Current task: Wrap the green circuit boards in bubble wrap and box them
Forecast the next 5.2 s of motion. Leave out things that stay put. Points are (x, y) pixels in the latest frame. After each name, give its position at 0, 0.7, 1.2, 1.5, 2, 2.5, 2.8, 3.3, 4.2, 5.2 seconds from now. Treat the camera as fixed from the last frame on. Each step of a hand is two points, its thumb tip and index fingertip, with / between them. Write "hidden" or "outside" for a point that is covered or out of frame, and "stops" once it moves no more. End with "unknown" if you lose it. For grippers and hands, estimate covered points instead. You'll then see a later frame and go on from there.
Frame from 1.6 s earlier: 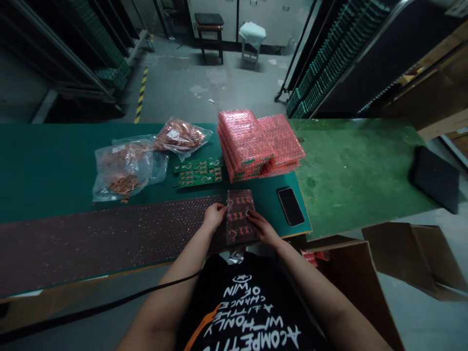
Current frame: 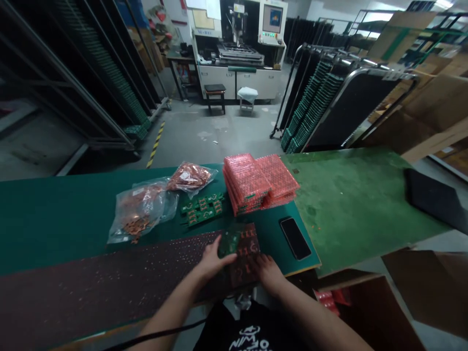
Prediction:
pink bubble wrap sheet: (128, 283) (114, 293) (114, 293) (114, 293) (114, 293) (109, 294) (100, 300) (58, 315) (59, 311) (59, 311)
green circuit board: (234, 243) (247, 251) (245, 254) (248, 253) (245, 253) (245, 253) (243, 255) hidden hidden hidden
green circuit board: (203, 209) (203, 209) (203, 209) (203, 209) (203, 209) (203, 209) (203, 209) (203, 209) (208, 244) (216, 260)
left hand: (233, 255)/(218, 236) (240, 251)/(230, 244) (232, 246)/(229, 244) (229, 250)/(230, 245) (229, 256)/(228, 244) (231, 260)/(227, 245) (227, 264)/(227, 249) (184, 243)/(186, 240) (203, 262)/(188, 240) (209, 296)/(205, 267)
right hand: (253, 270)/(247, 257) (258, 264)/(257, 264) (251, 252)/(256, 259) (259, 247)/(263, 246) (258, 246)/(258, 244) (257, 246)/(258, 243) (249, 246)/(250, 242) (197, 265)/(198, 239) (206, 261)/(209, 254) (227, 258)/(229, 254)

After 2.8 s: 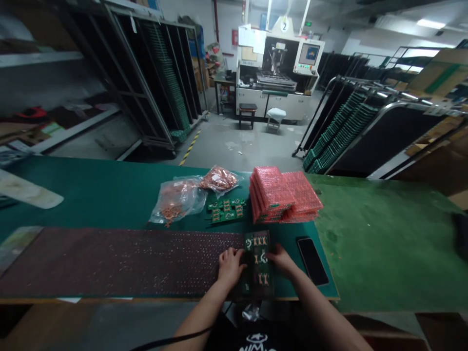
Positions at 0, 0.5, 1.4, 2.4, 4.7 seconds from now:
pink bubble wrap sheet: (143, 262) (115, 264) (125, 257) (125, 257) (103, 265)
green circuit board: (227, 209) (227, 209) (227, 241) (231, 260) hidden
left hand: (241, 266)/(243, 251) (208, 235)/(208, 233) (222, 256)/(211, 233) (221, 292)/(221, 263) (180, 260)/(180, 258)
right hand: (265, 254)/(266, 250) (216, 258)/(219, 235) (225, 256)/(227, 251) (241, 260)/(244, 257) unknown

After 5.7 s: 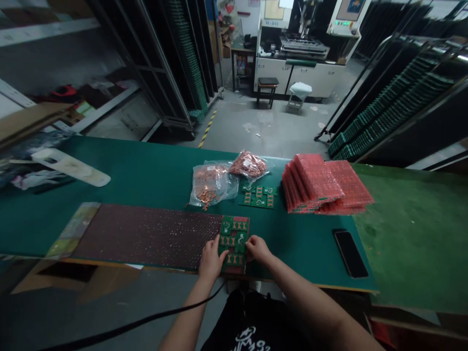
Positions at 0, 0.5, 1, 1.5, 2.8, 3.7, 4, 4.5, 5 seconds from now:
pink bubble wrap sheet: (165, 239) (165, 239) (137, 238) (136, 239) (140, 237) (141, 239) (141, 239) (141, 239) (146, 241)
green circuit board: (258, 196) (258, 196) (258, 196) (258, 196) (256, 196) (198, 243) stops
left hand: (223, 250)/(218, 236) (223, 250)/(219, 237) (205, 250)/(210, 245) (183, 237)/(188, 242) (177, 231)/(181, 228) (184, 247)/(182, 250) (184, 246)/(181, 248) (182, 247)/(181, 247) (181, 248)/(184, 238)
right hand: (248, 245)/(248, 246) (243, 245)/(247, 244) (205, 242)/(209, 241) (189, 240)/(193, 238) (268, 204)/(265, 203) (211, 241)/(203, 233) (210, 245)/(204, 232) (208, 249)/(203, 233) (209, 244)/(214, 238)

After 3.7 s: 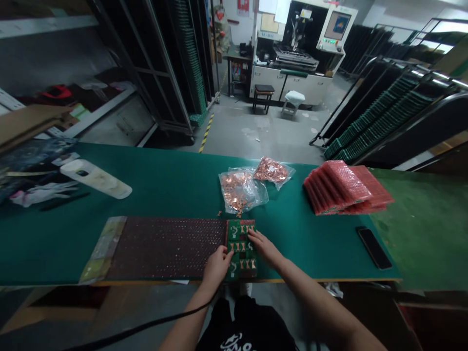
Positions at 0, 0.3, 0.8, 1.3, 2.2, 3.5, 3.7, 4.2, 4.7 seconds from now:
pink bubble wrap sheet: (183, 249) (183, 249) (183, 249) (189, 250) (171, 250) (160, 252) (162, 251) (155, 253) (137, 255)
left hand: (230, 253)/(228, 255) (229, 252)/(225, 254) (227, 252)/(225, 253) (226, 254)/(226, 243) (221, 251)/(225, 240) (198, 240)/(203, 244) (179, 241)/(185, 242) (179, 259)/(188, 243) (116, 259)/(122, 250)
right hand: (255, 245)/(246, 237) (252, 248)/(244, 236) (250, 253)/(242, 237) (251, 247)/(253, 242) (240, 246)/(242, 236) (201, 245)/(205, 236) (188, 248)/(191, 237) (201, 243)/(209, 242) (152, 250)/(164, 231)

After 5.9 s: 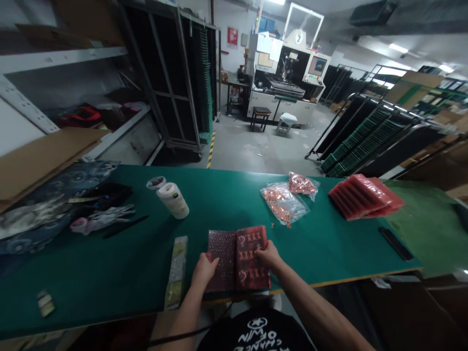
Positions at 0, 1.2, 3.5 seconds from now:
pink bubble wrap sheet: (244, 259) (262, 240) outside
left hand: (218, 256)/(213, 254) (260, 246)/(251, 233) outside
right hand: (256, 252)/(261, 245) (275, 249)/(272, 234) outside

